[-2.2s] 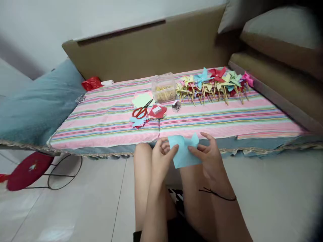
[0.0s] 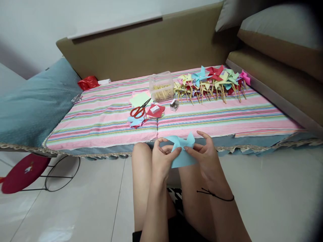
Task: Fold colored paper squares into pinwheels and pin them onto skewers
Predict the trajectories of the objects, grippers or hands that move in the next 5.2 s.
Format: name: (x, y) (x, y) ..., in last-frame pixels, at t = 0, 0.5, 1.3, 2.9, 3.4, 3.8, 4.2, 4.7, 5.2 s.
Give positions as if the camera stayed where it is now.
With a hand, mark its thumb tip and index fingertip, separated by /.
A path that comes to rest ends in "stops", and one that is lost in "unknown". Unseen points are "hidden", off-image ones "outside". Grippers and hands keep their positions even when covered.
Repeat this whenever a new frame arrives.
light blue paper pinwheel: (183, 148) (183, 148) (171, 142) (180, 141) (180, 137) (177, 129) (171, 112) (169, 112) (168, 111)
left hand: (182, 147)/(167, 142) (182, 146)/(167, 141) (170, 140)/(159, 138) (178, 142)/(161, 141) (176, 138)/(165, 135) (177, 129)/(167, 124) (169, 110)/(161, 107) (168, 110)/(160, 110) (167, 110)/(159, 109)
right hand: (186, 146)/(197, 132) (186, 146)/(197, 131) (183, 153)/(178, 148) (183, 143)/(199, 133) (184, 136)/(197, 127) unknown

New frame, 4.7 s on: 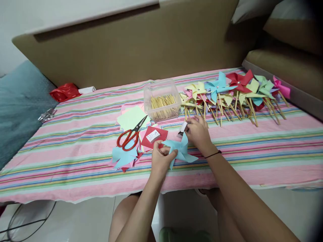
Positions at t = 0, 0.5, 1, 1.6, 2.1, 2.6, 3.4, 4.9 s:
light blue paper pinwheel: (181, 150) (178, 148) (175, 144) (170, 139) (168, 136) (168, 136) (169, 136) (172, 140)
small metal pin: hidden hidden (196, 124) (172, 142) stops
left hand: (179, 149)/(165, 143) (176, 147)/(163, 142) (172, 144)/(159, 140) (169, 142)/(156, 139) (168, 142)/(154, 138) (169, 141)/(155, 137) (169, 141)/(156, 137) (172, 144)/(169, 142)
right hand: (185, 129)/(184, 133) (189, 125)/(188, 129) (196, 122)/(200, 123) (173, 142)/(174, 141) (173, 142)/(172, 142) (172, 141)/(172, 143) (172, 141)/(174, 142) (172, 143)/(183, 127)

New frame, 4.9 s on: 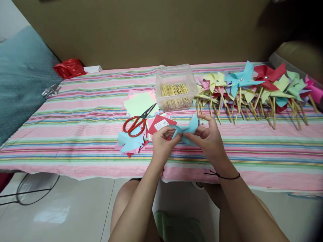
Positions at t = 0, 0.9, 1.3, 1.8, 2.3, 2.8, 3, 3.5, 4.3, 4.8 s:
small metal pin: (183, 134) (183, 135) (191, 131) (186, 132) (185, 132) (185, 133) (185, 133) (186, 132) (184, 133) hidden
right hand: (185, 133)/(197, 118) (187, 133)/(185, 135) (191, 129)/(191, 132) (187, 132)/(186, 133) (188, 130)/(186, 133) (186, 131)/(186, 134) (186, 131)/(186, 134) (187, 129)/(186, 134) (186, 134)/(201, 113) (186, 134)/(199, 113)

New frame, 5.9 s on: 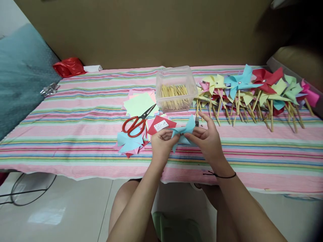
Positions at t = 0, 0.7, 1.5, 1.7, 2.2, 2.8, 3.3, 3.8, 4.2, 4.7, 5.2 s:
light blue paper pinwheel: (184, 132) (183, 131) (171, 134) (173, 133) (169, 136) (174, 131) (174, 129) (179, 135) (177, 136) (173, 141) (173, 141)
wooden skewer: hidden hidden hidden hidden hidden (183, 111) (184, 127) (188, 134) (186, 133) (184, 136) (184, 136)
left hand: (182, 135)/(177, 133) (184, 136)/(175, 128) (169, 133)/(160, 126) (170, 133)/(161, 127) (166, 134)/(159, 127) (171, 130)/(162, 118) (175, 126)/(172, 122) (179, 130)/(170, 121) (178, 129)/(169, 125) (170, 127)/(165, 130) (172, 128)/(166, 130)
right hand: (185, 134)/(197, 113) (185, 134)/(193, 119) (177, 87)/(175, 89) (163, 92)/(164, 92) (161, 89)/(163, 90) (190, 118)/(185, 120) (191, 132)/(186, 133) (188, 133)/(184, 132) (189, 135)/(184, 133) (185, 138)/(180, 136) (185, 138)/(180, 135)

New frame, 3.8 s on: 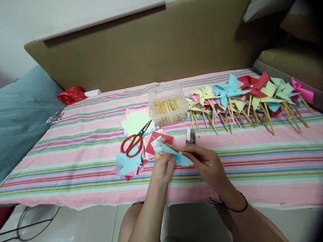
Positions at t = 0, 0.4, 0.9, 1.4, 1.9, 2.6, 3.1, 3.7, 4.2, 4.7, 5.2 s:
light blue paper pinwheel: (175, 155) (171, 158) (167, 164) (168, 164) (167, 164) (167, 163) stops
wooden skewer: (183, 153) (180, 154) (179, 157) (179, 158) (179, 158) (178, 157) (178, 158) (176, 158) stops
left hand: (172, 151)/(164, 140) (171, 151)/(163, 145) (162, 150)/(160, 152) (164, 151)/(161, 152) (164, 152)/(160, 151) (164, 152)/(159, 152) (166, 154)/(160, 151) (166, 157)/(159, 155) (165, 156)/(158, 153) (164, 152)/(157, 148) (159, 151)/(156, 144)
right hand: (183, 153)/(179, 152) (183, 156)/(178, 154) (180, 159)/(175, 157) (180, 159)/(175, 157) (180, 159)/(174, 157) (180, 160)/(174, 157) (180, 160)/(173, 155) (180, 160)/(172, 155) (178, 160)/(170, 155) (179, 160)/(172, 158) (179, 160)/(171, 159)

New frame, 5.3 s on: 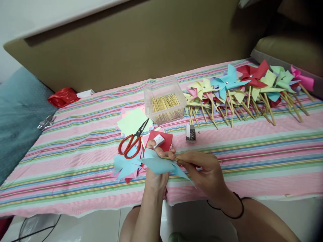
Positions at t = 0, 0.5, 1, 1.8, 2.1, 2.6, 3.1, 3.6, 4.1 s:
light blue paper pinwheel: (164, 165) (161, 166) (160, 146) (160, 129) (160, 129) (155, 144) (154, 143) (152, 144) (152, 145)
wooden skewer: (176, 159) (174, 160) (172, 158) (173, 149) (174, 148) (176, 155) (176, 155) (174, 157) (175, 158)
small metal pin: hidden hidden hidden (159, 128) (160, 129) (157, 136) (154, 143) stops
left hand: (156, 153)/(155, 145) (156, 151)/(153, 149) (158, 146)/(145, 140) (152, 139)/(148, 137) (150, 139)/(144, 136) (147, 143)/(149, 143) (137, 143)/(141, 140) (144, 146)/(145, 138) (143, 146)/(144, 141)
right hand: (180, 160)/(171, 160) (179, 161)/(169, 162) (175, 161)/(171, 161) (178, 162)/(180, 164) (181, 162)/(182, 163) (187, 161)/(186, 164) (185, 162)/(185, 164) (183, 167)/(184, 171) (183, 167)/(184, 171)

